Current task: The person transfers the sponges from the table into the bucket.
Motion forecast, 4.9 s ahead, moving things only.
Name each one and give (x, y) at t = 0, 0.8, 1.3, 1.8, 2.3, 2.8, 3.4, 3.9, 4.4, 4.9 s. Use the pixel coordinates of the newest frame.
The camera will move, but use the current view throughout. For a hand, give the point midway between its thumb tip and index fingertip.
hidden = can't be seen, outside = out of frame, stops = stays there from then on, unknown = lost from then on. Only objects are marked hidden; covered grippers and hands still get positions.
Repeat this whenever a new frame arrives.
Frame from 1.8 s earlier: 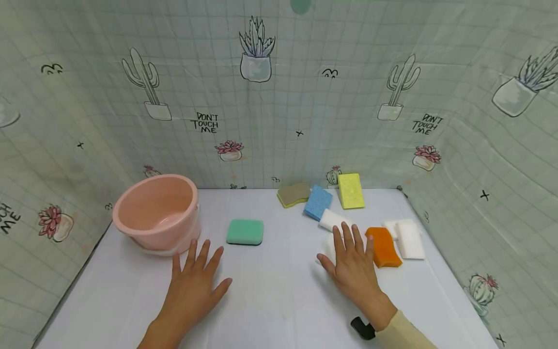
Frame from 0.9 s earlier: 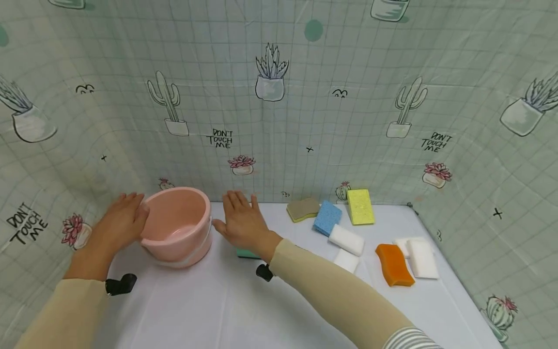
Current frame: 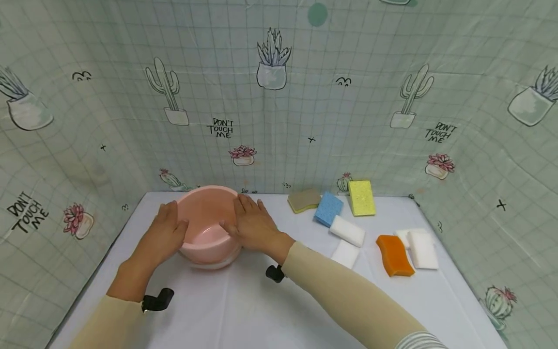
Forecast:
pink plastic bucket: (209, 226) (263, 254) stops
left hand: (185, 209) (237, 241) (233, 236) stops
right hand: (232, 208) (287, 232) (286, 236) (288, 234) (290, 233) (291, 233) (339, 198) (334, 202) (331, 203) (331, 198)

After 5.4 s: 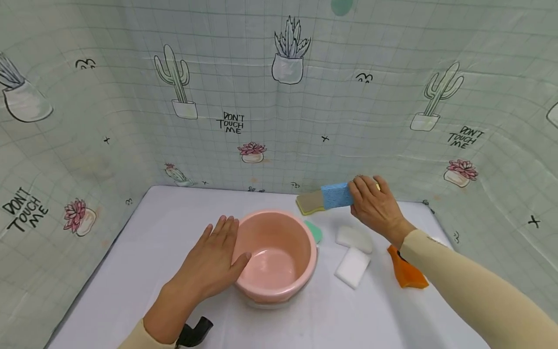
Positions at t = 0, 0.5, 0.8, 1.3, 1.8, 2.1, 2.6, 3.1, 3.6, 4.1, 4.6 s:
blue sponge: (339, 195) (315, 199) (299, 207) (273, 235) (265, 251) (265, 253) (269, 271) stops
right hand: (353, 192) (332, 198) (316, 208) (287, 238) (275, 251) (276, 253) (282, 244) (312, 212) (372, 206) (377, 203) (376, 199)

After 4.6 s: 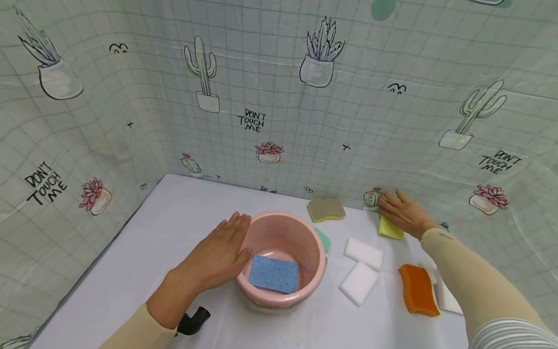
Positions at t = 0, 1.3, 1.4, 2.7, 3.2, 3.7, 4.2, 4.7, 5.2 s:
yellow sponge: (391, 224) (365, 214) (364, 212) (289, 238) (279, 248) (280, 269) stops
right hand: (392, 213) (376, 214) (374, 212) (298, 241) (288, 249) (289, 248) (313, 244) (346, 233) (372, 238)

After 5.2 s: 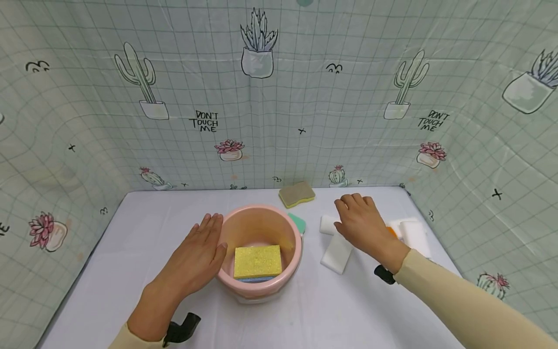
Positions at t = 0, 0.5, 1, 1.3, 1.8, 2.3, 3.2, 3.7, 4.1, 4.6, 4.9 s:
mint green sponge: (298, 224) (298, 224) (299, 225) (307, 205) (312, 190) (292, 187) (252, 233) (250, 245) (252, 251) stops
right hand: (339, 214) (299, 217) (295, 219) (317, 197) (327, 188) (309, 187) (267, 232) (264, 239) (271, 231) (300, 218) (347, 215)

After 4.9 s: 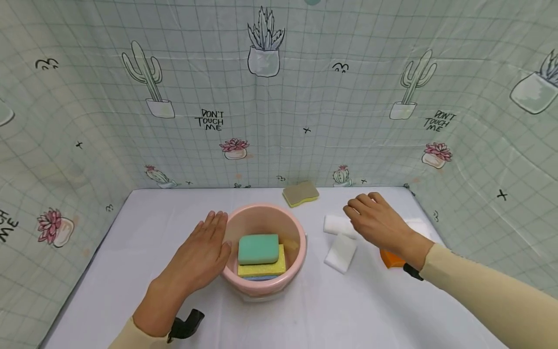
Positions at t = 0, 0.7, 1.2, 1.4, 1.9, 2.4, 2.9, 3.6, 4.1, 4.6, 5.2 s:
orange sponge: (391, 256) (391, 256) (394, 250) (383, 246) (364, 215) (338, 200) (289, 197) (258, 234) (256, 242) stops
right hand: (352, 215) (392, 237) (392, 236) (385, 232) (378, 213) (352, 202) (307, 199) (273, 233) (266, 237) (281, 221) (345, 227)

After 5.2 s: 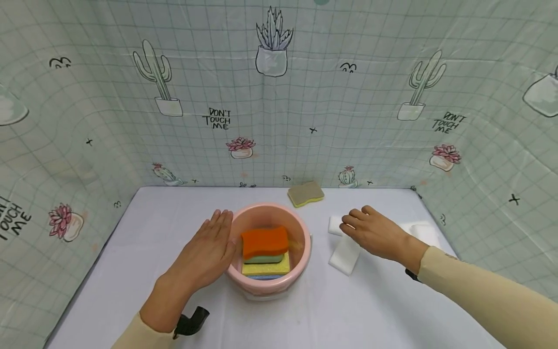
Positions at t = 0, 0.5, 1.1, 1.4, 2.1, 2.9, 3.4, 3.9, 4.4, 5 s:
white sponge: (345, 255) (344, 256) (339, 230) (335, 222) (326, 206) (291, 204) (272, 225) (264, 232) stops
right hand: (351, 228) (349, 241) (348, 229) (347, 221) (340, 207) (305, 204) (286, 226) (278, 232) (288, 223) (349, 216)

